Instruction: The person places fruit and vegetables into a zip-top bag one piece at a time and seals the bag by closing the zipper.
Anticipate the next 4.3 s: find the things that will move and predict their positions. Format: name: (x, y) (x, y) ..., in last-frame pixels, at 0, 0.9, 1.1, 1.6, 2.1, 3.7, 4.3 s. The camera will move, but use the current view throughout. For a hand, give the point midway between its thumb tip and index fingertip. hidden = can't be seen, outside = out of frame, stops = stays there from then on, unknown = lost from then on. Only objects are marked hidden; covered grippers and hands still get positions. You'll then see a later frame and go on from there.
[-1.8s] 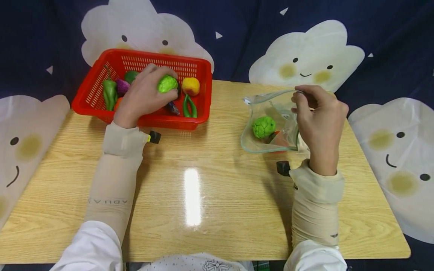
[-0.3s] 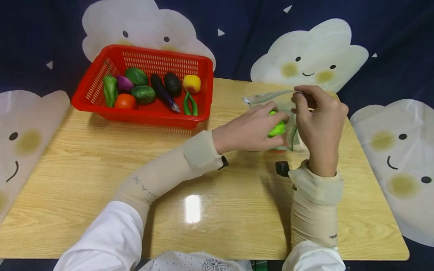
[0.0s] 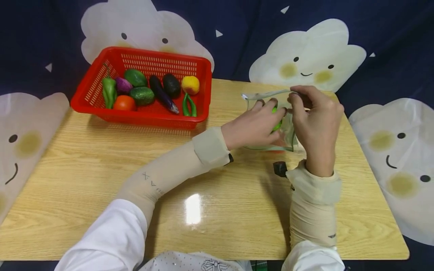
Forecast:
light green toy cabbage: (276, 121) hidden hidden hidden hidden (259, 135) (259, 135)
clear zip-top bag: (275, 121) (274, 123) (275, 123) (271, 123) (270, 123) (265, 124) hidden
left hand: (283, 122) (283, 128) (281, 128) (279, 130) (276, 127) (165, 89) unknown

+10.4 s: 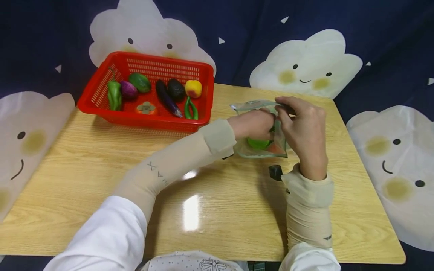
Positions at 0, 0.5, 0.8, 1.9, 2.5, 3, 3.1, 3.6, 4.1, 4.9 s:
pair of thin green chili peppers: (191, 109) (191, 109) (191, 109) (191, 109) hidden hidden hidden hidden hidden (200, 87)
left hand: (274, 134) (268, 138) (272, 136) (211, 100) (202, 109) (197, 114) (198, 112) (196, 113) (197, 107) (212, 91)

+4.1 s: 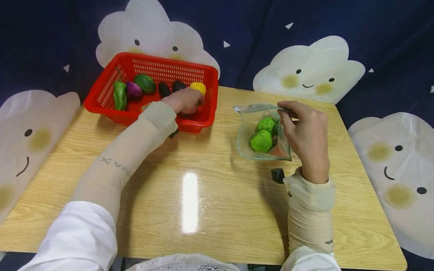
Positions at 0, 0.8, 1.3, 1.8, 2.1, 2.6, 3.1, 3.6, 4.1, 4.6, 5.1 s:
pair of thin green chili peppers: hidden (209, 90) (229, 98) (244, 119) (252, 132) hidden hidden hidden hidden hidden hidden
left hand: (202, 109) (217, 94) (239, 102) (254, 124) (260, 135) (266, 144) (266, 139) (263, 137) (269, 135) (267, 135) (263, 136)

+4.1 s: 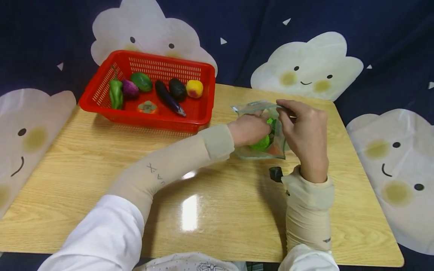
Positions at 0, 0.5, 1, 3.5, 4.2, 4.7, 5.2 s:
orange toy persimmon: (147, 108) (147, 108) (147, 108) (154, 108) (171, 87) (198, 87) (228, 105)
left hand: (266, 133) (264, 133) (260, 135) (163, 111) (182, 90) (209, 88) (239, 108)

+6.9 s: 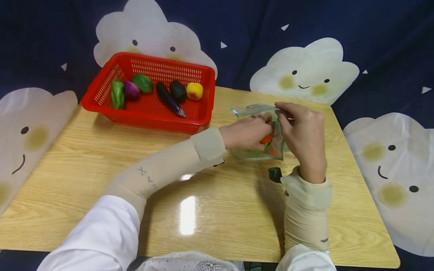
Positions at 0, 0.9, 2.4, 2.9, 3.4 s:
left hand: (268, 143) (282, 137) (265, 144) (256, 135) unknown

